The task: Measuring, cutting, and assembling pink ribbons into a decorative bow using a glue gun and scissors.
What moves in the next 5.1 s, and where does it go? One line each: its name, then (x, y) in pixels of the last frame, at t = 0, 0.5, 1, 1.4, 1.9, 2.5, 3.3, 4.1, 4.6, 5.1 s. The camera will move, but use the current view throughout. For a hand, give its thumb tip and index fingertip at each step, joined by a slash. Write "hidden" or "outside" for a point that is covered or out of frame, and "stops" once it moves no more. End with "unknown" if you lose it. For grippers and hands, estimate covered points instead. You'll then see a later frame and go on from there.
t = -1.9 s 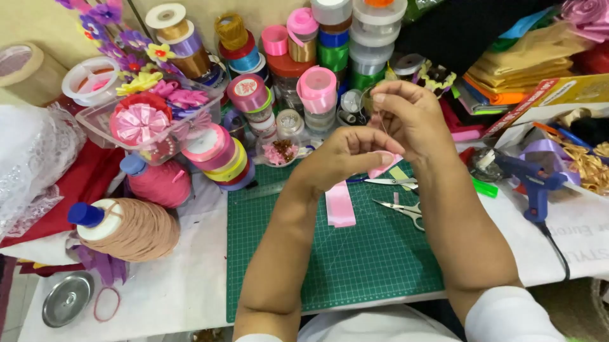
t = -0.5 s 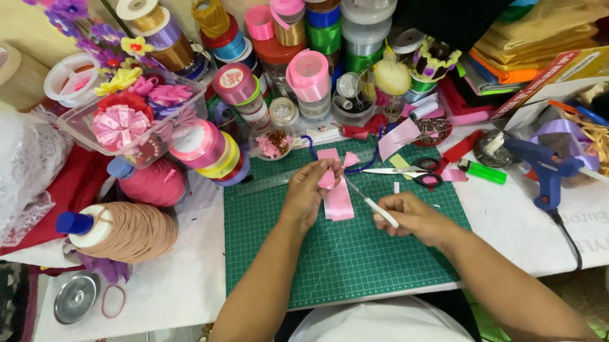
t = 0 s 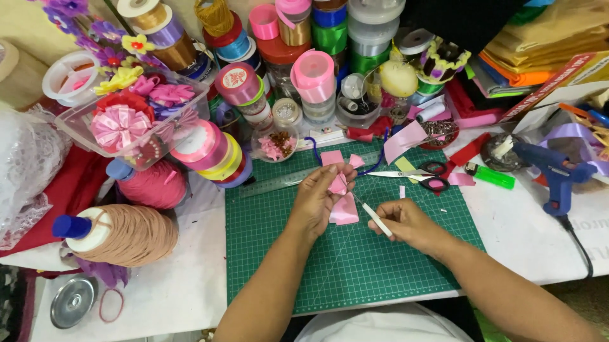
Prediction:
white-handled scissors: (372, 215) (373, 211) (374, 208) (374, 206) (431, 192) (477, 197) stops
folded pink ribbon petal: (338, 184) (339, 185) (340, 186) (341, 186) (323, 186) (332, 159) (311, 186) (294, 189) stops
folded pink ribbon petal: (357, 161) (357, 161) (357, 161) (357, 161) (357, 161) (357, 161) (331, 161) (318, 176) (311, 185) (311, 185)
left hand: (335, 168)/(343, 164) (336, 168)/(344, 164) (337, 168)/(345, 163) (338, 168)/(346, 164) (323, 161)/(329, 157) (334, 133)/(339, 129) (288, 145)/(297, 139) (337, 160)/(343, 155) (377, 189)/(382, 186) (368, 178)/(374, 173)
right hand: (367, 224)/(375, 234) (370, 218)/(379, 232) (375, 214)/(384, 231) (376, 211)/(388, 229) (439, 208)/(447, 204) (385, 173)/(377, 163) (319, 162)/(316, 148) (354, 181)/(353, 182) (370, 174)/(368, 176) (376, 167)/(377, 168)

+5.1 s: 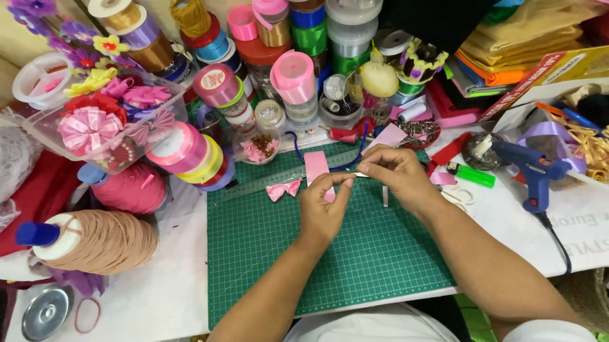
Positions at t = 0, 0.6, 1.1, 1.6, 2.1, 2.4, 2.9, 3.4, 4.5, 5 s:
left hand: (349, 180)/(355, 175) (354, 186)/(358, 184) (352, 187)/(354, 188) (358, 193)/(362, 196) (376, 200)/(364, 210) (346, 180)/(350, 168) (347, 188)/(348, 165) (349, 190)/(344, 162) (284, 153)/(281, 148) (286, 154)/(284, 149)
right hand: (357, 169)/(359, 170) (352, 174)/(353, 174) (350, 177)/(352, 176) (377, 149)/(379, 151) (369, 153)/(370, 153) (354, 179)/(350, 184) (356, 181)/(356, 178) (352, 183)/(351, 178) (359, 150)/(355, 144) (342, 144)/(339, 129)

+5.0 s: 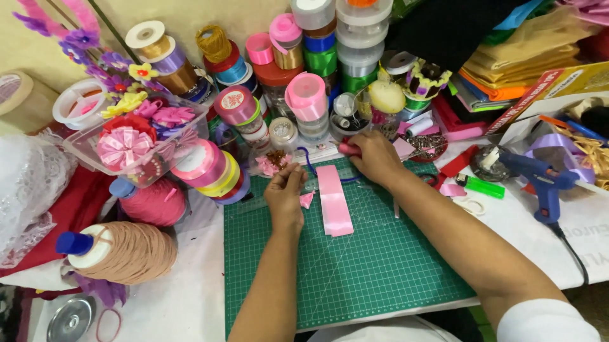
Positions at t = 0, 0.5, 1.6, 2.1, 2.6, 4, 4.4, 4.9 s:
small pink thread spool: (349, 149) (362, 132) (353, 141) (396, 112) (390, 142) hidden hidden hidden
left hand: (299, 168)/(297, 164) (302, 167)/(301, 167) (344, 160)/(345, 161) (358, 152)/(359, 151) (357, 158)/(356, 155) (351, 179)/(350, 179) (357, 150)/(357, 152) (355, 135)/(351, 137)
right hand: (352, 158)/(350, 145) (367, 135)/(366, 115) (359, 126)/(355, 131) (410, 101)/(403, 100) (398, 146)/(405, 138) (348, 191)/(343, 164) (352, 155)/(353, 147) (361, 133)/(362, 132)

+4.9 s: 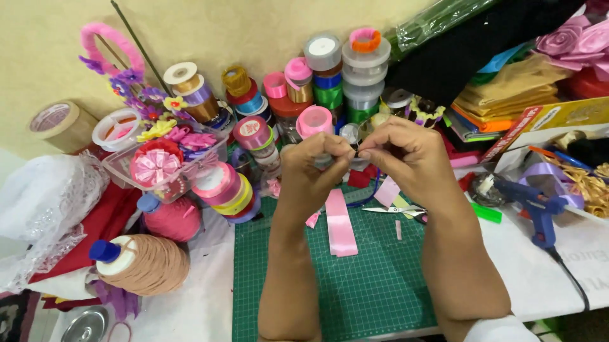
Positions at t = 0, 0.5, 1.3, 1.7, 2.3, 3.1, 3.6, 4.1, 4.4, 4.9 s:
sewing needle: (350, 152) (361, 147) (352, 138) stops
left hand: (354, 153)/(351, 154) (361, 151)/(355, 145) (359, 141)/(352, 136) (361, 141)/(357, 138) (361, 140)/(358, 139) (364, 140)/(360, 142) stops
right hand: (360, 152)/(360, 151) (385, 148)/(385, 148) (354, 137)/(360, 135) stops

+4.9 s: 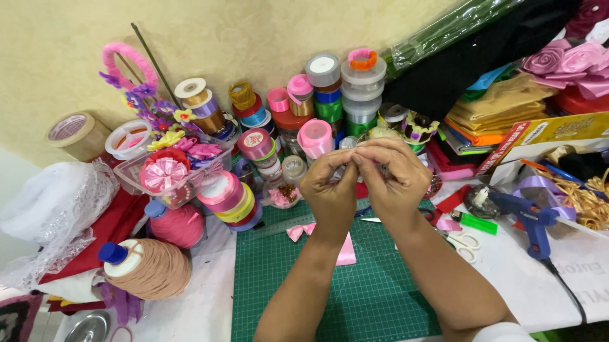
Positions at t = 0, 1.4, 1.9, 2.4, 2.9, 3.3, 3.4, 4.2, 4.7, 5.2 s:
sewing needle: (352, 153) (355, 157) (323, 151) (294, 146) (267, 141) (285, 142) (286, 143) (302, 145) (292, 144) (228, 179)
left hand: (360, 152)/(357, 157) (354, 157)/(354, 158) (319, 152)/(320, 157) (298, 140)/(301, 142) (278, 138)/(279, 144) (283, 139)/(283, 144) (285, 140)/(284, 145) (307, 147)/(306, 151) (294, 146)/(291, 151) (242, 182)/(243, 180)
right hand: (354, 149)/(356, 149) (380, 131)/(377, 133) (442, 107)/(436, 113) (375, 191)/(373, 194) (358, 250)/(358, 254) (355, 231)/(353, 226) (359, 236)/(355, 231) (311, 191)/(321, 174) (340, 192)/(344, 197) (361, 176)/(357, 173)

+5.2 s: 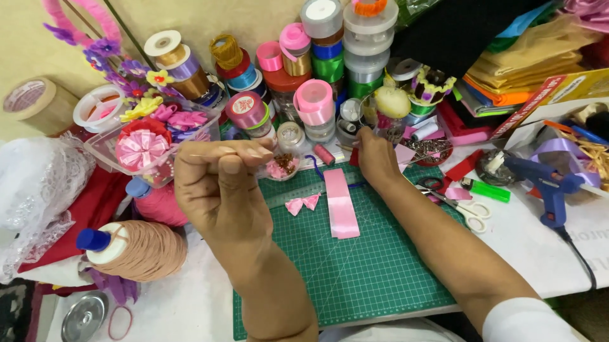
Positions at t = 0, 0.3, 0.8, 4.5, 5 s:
white-handled scissors: (466, 211) (466, 211) (466, 211) (361, 175) (437, 189)
sewing needle: (211, 156) (218, 161) (183, 231) hidden hidden
left hand: (228, 159)/(230, 156) (232, 165)/(234, 163) (210, 219)/(203, 218) (149, 306)/(150, 310) (245, 54)/(259, 46)
right hand: (365, 142)/(360, 139) (313, 173)/(307, 150) (334, 158)/(334, 157) (360, 182)/(368, 168) (445, 194)/(450, 188)

